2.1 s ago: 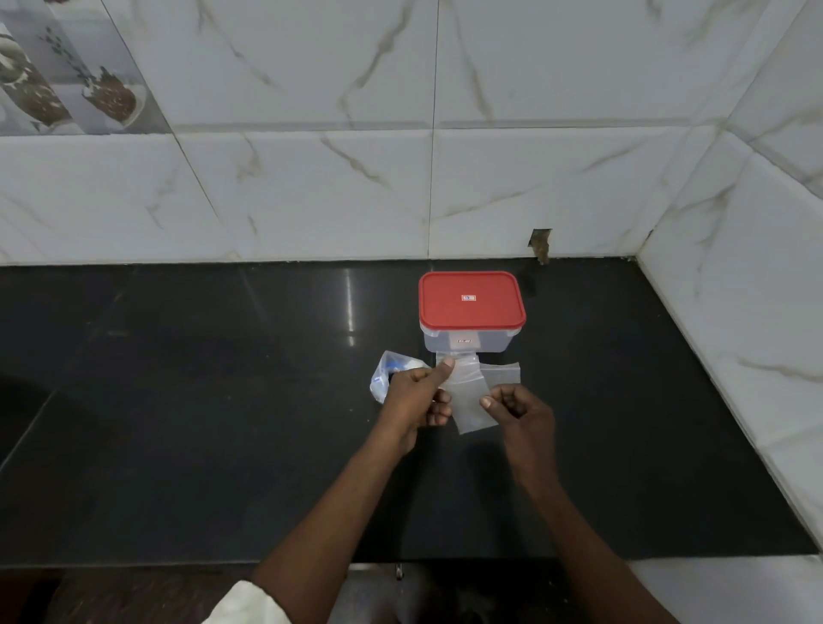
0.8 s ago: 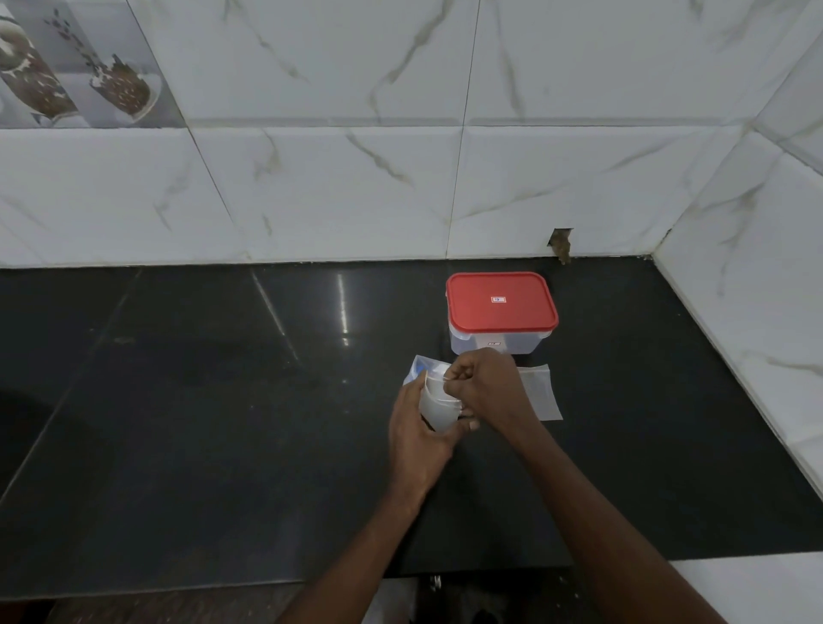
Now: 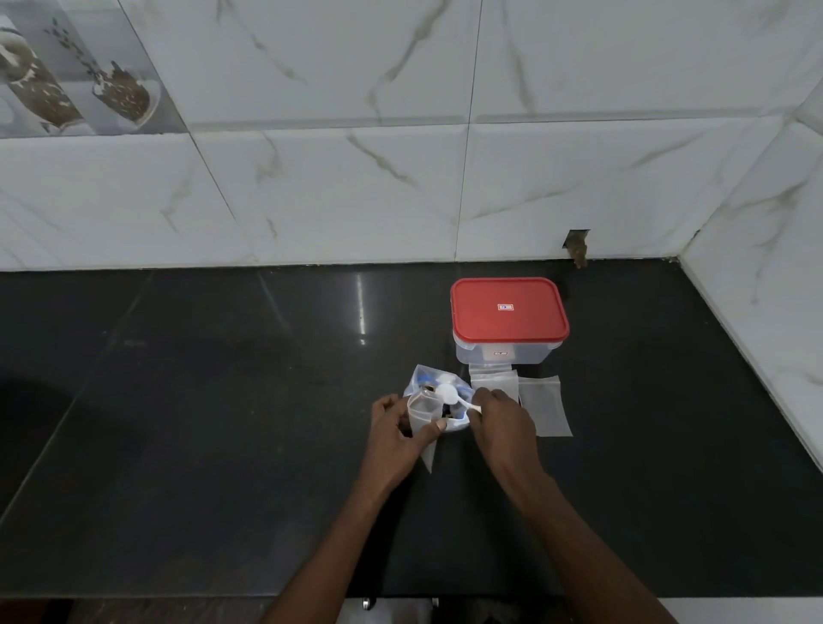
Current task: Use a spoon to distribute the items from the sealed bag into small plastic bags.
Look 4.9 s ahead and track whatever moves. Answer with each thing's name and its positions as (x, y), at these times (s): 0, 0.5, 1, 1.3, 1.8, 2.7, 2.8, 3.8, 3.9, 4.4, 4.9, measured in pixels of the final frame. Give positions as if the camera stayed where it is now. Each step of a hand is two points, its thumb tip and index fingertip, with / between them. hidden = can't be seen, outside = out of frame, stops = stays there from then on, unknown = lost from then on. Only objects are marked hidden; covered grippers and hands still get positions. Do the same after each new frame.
small clear zip bag: (426, 425) (413, 431) (411, 428) (413, 422) (416, 418) (407, 427) (408, 426) (401, 418) (405, 418) (414, 419) (402, 428)
small white plastic spoon: (455, 398) (440, 396) (441, 405) (450, 392) (421, 400) (439, 400) (438, 401) (451, 406) (457, 401) (422, 407) (455, 405)
left hand: (443, 422)/(429, 402) (424, 421)/(415, 404) (428, 420)/(414, 401) (437, 421)/(430, 415) (438, 424)/(424, 422) (434, 425)/(415, 399) (434, 422)/(417, 400) (432, 423)/(418, 402) (436, 427)/(417, 399) (438, 425)/(418, 405) (438, 437)/(414, 416)
right hand: (473, 405)/(473, 394) (463, 446)/(455, 417) (459, 412)/(457, 417) (473, 404)/(473, 409) (450, 429)/(450, 432) (447, 453)/(448, 430) (440, 454)/(443, 425) (468, 415)/(466, 426) (474, 411)/(472, 420) (451, 442)/(447, 434) (474, 424)/(470, 415)

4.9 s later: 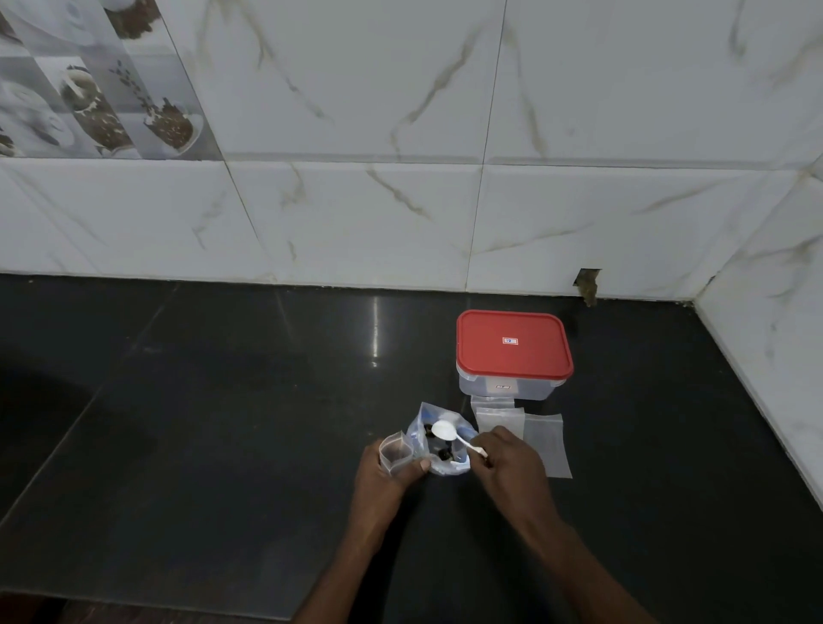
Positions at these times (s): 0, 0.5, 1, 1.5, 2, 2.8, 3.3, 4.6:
small clear zip bag: (397, 454) (430, 494) (437, 491) (434, 477) (436, 472) (452, 503) (474, 481) (492, 484)
left hand: (432, 467)/(411, 443) (459, 475)/(458, 456) (461, 473)/(455, 454) (469, 480)/(457, 457) (471, 476)/(455, 458) (467, 470)/(477, 463) (473, 458)/(479, 451) (477, 459)/(478, 463)
right hand: (470, 457)/(467, 448) (477, 472)/(475, 456) (478, 444)/(480, 451) (481, 442)/(480, 452) (481, 475)/(476, 471) (461, 459)/(450, 441) (488, 451)/(486, 452) (483, 452)/(482, 453)

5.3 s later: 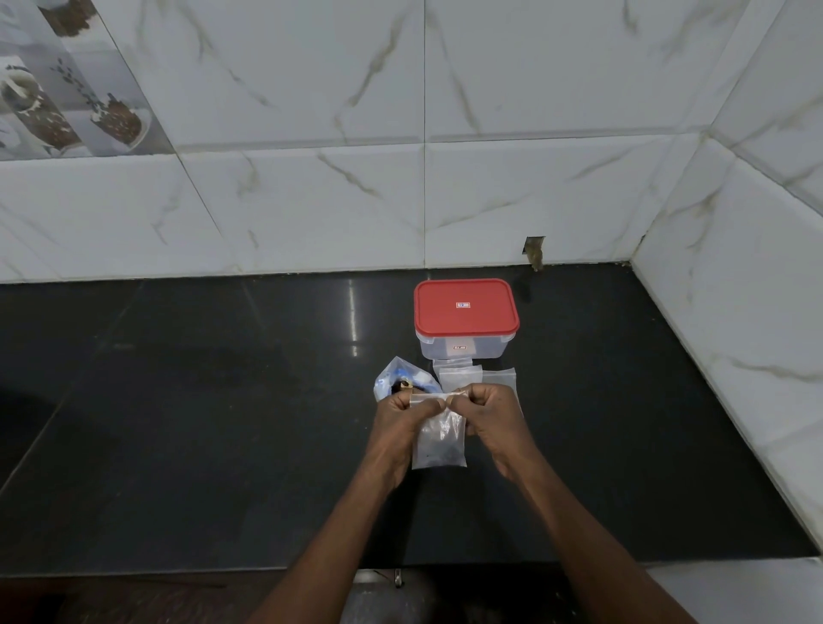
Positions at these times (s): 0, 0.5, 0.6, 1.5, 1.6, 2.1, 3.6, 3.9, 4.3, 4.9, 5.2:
small clear zip bag: (440, 431) (435, 427) (442, 432) (465, 428) (476, 425) (463, 410) (463, 399) stops
small clear zip bag: (502, 386) (502, 386) (502, 386) (502, 386) (502, 386) (502, 386) (457, 403) (441, 402) (405, 401) (375, 424) (391, 419)
left hand: (442, 405)/(441, 404) (439, 406)/(435, 408) (437, 408)/(436, 410) (453, 430)/(449, 426) (454, 441)/(450, 437) (460, 453)/(464, 438) (452, 407)/(457, 403) (426, 413)/(429, 386) (433, 431)/(398, 374) (390, 417)/(373, 394) (404, 412)/(392, 386)
right hand: (449, 399)/(446, 407) (447, 398)/(446, 405) (450, 401)/(448, 403) (474, 420)/(477, 415) (484, 418)/(489, 416) (476, 400)/(485, 405) (454, 406)/(457, 408) (459, 401)/(454, 401) (429, 385)/(423, 386) (442, 379)/(452, 395) (420, 405)/(429, 414)

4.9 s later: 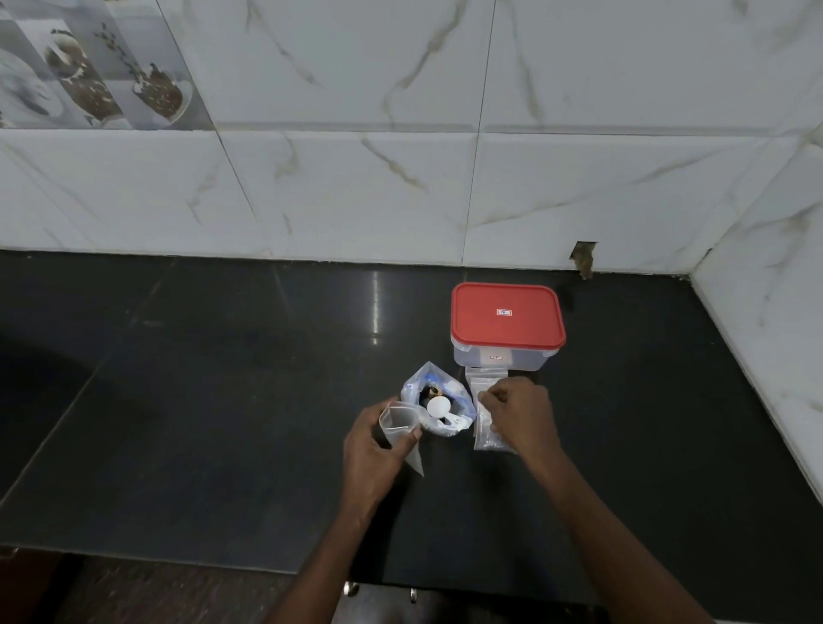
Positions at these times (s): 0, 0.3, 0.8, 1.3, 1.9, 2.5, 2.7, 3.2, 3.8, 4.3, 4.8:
small clear zip bag: (403, 435) (420, 430) (418, 430) (415, 435) (414, 440) stops
small white plastic spoon: (444, 410) (441, 410) (442, 390) (447, 403) (439, 397) (425, 400) (429, 400) (432, 397) (427, 403) (433, 399) (423, 418)
left hand: (420, 429)/(404, 403) (435, 425)/(424, 396) (425, 418)/(432, 395) (419, 422)/(428, 405) (417, 426)/(417, 401) (417, 427)/(425, 419) (420, 426)/(428, 417) (416, 428)/(419, 411) (423, 426)/(414, 402) (432, 439)/(415, 417) (433, 435)/(415, 416)
right hand: (478, 394)/(487, 411) (451, 418)/(460, 428) (461, 431)/(460, 417) (465, 418)/(462, 423) (462, 421)/(461, 420) (445, 424)/(446, 424) (451, 431)/(453, 422) (451, 408)/(452, 402) (446, 409)/(450, 413) (459, 404)/(461, 412) (446, 448)/(450, 451)

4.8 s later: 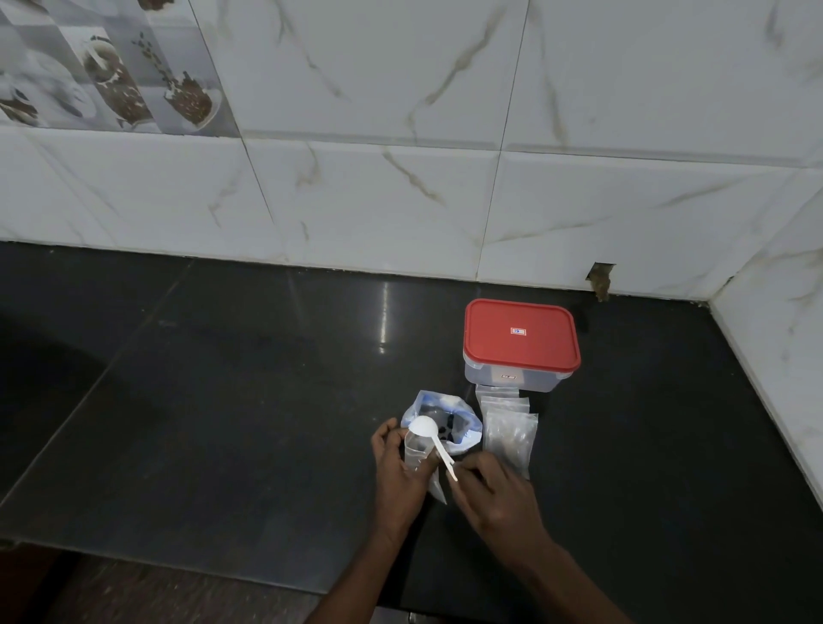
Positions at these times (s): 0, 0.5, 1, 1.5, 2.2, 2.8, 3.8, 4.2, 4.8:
small clear zip bag: (422, 461) (415, 460) (418, 453) (426, 455) (430, 455) (427, 457) (416, 454) (414, 444) (424, 446)
small white plastic spoon: (432, 436) (439, 414) (435, 428) (450, 425) (437, 440) (451, 426) (447, 418) (454, 430) (443, 427)
left hand: (442, 454)/(423, 432) (432, 449)/(412, 423) (434, 444)/(411, 418) (446, 448)/(422, 419) (447, 450)/(425, 426) (458, 456)/(427, 430) (441, 458)/(418, 440) (441, 454)/(418, 425) (439, 459)/(437, 442)
right hand: (454, 469)/(458, 472) (456, 425)/(452, 422) (449, 429)/(450, 427) (470, 432)/(474, 438) (460, 466)/(462, 468) (466, 437)/(478, 449) (440, 439)/(432, 422) (474, 438)/(483, 465) (472, 432)/(476, 435)

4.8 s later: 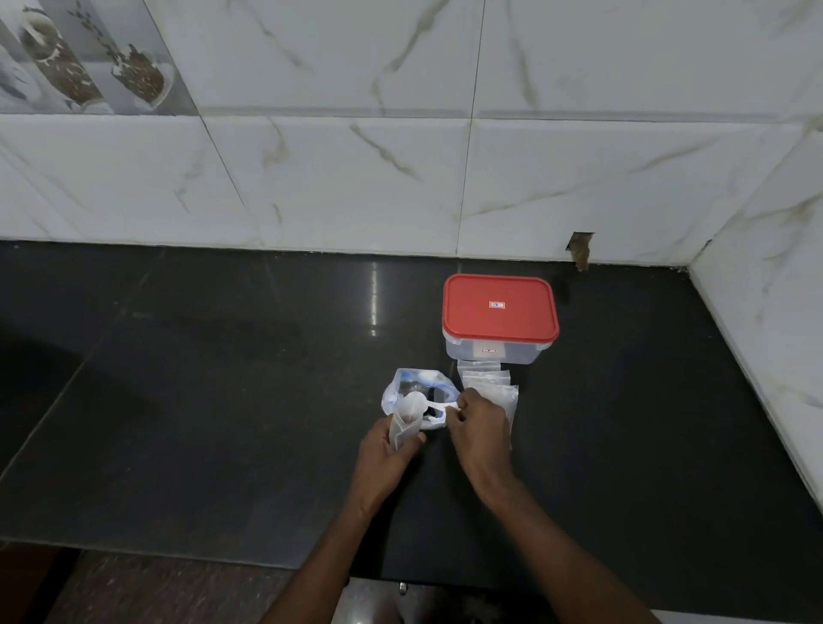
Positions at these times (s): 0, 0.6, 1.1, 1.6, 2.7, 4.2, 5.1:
small clear zip bag: (405, 423) (401, 415) (407, 416) (409, 410) (404, 416) (414, 406) (415, 405)
small white plastic spoon: (424, 404) (432, 395) (434, 400) (445, 384) (435, 398) (443, 391) (430, 391)
left hand: (421, 435)/(419, 419) (422, 426)/(425, 420) (431, 423)/(433, 411) (441, 419)/(426, 411) (441, 424)/(424, 424) (439, 418)/(413, 412) (435, 410)/(412, 410)
right hand: (453, 407)/(457, 410) (464, 438)/(452, 415) (455, 398)/(453, 409) (476, 388)/(467, 391) (447, 417)/(449, 417) (469, 394)/(464, 401) (449, 425)/(445, 428)

